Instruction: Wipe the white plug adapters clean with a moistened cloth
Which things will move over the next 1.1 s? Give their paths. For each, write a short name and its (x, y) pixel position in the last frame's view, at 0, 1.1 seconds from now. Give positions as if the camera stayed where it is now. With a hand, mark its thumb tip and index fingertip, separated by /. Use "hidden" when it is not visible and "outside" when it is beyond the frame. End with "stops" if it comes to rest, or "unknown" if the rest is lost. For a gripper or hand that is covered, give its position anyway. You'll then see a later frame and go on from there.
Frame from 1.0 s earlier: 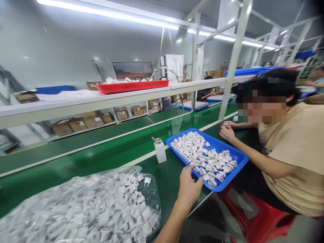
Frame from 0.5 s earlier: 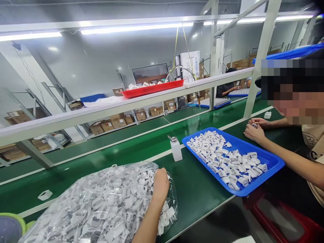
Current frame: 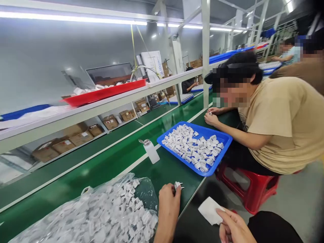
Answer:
folded white cloth: (211, 211) (177, 183)
left hand: (176, 187)/(178, 191) (172, 195)/(180, 184)
right hand: (216, 205)/(209, 213) (179, 187)/(174, 181)

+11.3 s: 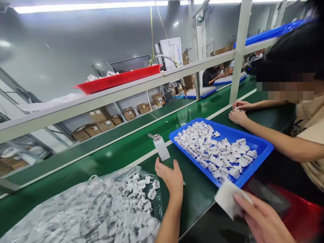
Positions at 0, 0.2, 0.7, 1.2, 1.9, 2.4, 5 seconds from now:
white plug adapter: (184, 183) (184, 183) (184, 183) (184, 183) (184, 183) (184, 183) (192, 187)
folded white cloth: (230, 198) (198, 161) (201, 149) (211, 150) (217, 151) (212, 150) outside
white dispenser bottle with metal cap: (161, 148) (161, 147) (170, 138) (191, 137) (195, 137) (191, 140) (161, 149)
left hand: (172, 160)/(158, 157) (166, 149)/(152, 150) (173, 140)/(165, 135) (184, 140)/(187, 128) (186, 138)/(195, 127) (189, 144)/(186, 133) (187, 194)/(191, 177)
right hand: (235, 199)/(230, 189) (202, 158)/(199, 152) (203, 145)/(199, 145) (214, 139)/(209, 138) (217, 143)/(212, 141) (216, 139)/(210, 138) (256, 242)/(247, 239)

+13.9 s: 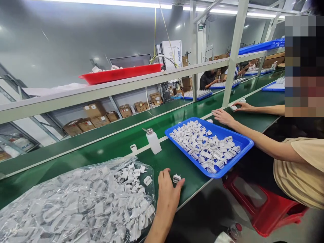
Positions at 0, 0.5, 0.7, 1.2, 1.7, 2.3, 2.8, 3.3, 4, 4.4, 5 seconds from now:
white plug adapter: (177, 179) (183, 186) (181, 186) (180, 188) (180, 188) (181, 190) (180, 189) (181, 190) (185, 188) (187, 186) (183, 185)
folded white cloth: (223, 238) (218, 202) (185, 187) (183, 188) (183, 186) (187, 192) (185, 191) (184, 189) (204, 188) (204, 183) (186, 184)
left hand: (178, 178)/(173, 171) (179, 191)/(183, 179) (178, 190)/(183, 180) (179, 193)/(181, 188) (180, 195)/(182, 187) (179, 196)/(183, 188) (179, 194)/(184, 188) (177, 193)/(185, 191) (185, 182)/(184, 199) (184, 188)/(182, 177) (181, 191)/(185, 189)
right hand: (214, 192)/(218, 183) (223, 209)/(217, 203) (191, 197)/(185, 181) (186, 192)/(180, 181) (186, 190)/(176, 186) (195, 202)/(183, 189) (190, 198)/(182, 188) (188, 197)/(181, 186) (210, 194)/(199, 186) (209, 189)/(202, 179) (190, 192)/(183, 180)

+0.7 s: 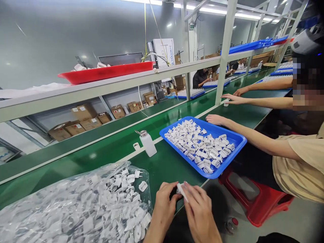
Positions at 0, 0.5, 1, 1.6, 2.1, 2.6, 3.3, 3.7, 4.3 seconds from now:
folded white cloth: (183, 191) (181, 192) (181, 190) (186, 196) (183, 196) (182, 193) (203, 191) (203, 186) (184, 187)
left hand: (176, 194)/(181, 184) (177, 198)/(179, 192) (178, 200)/(180, 191) (177, 202)/(182, 193) (177, 200)/(182, 192) (176, 198)/(183, 195) (183, 186)/(182, 204) (182, 192)/(180, 181) (180, 195)/(183, 193)
right hand: (189, 202)/(183, 185) (184, 197)/(178, 185) (185, 194)/(174, 191) (194, 206)/(181, 194) (189, 203)/(180, 192) (187, 201)/(179, 190) (209, 198)/(198, 189) (208, 192)/(201, 182) (188, 196)/(181, 183)

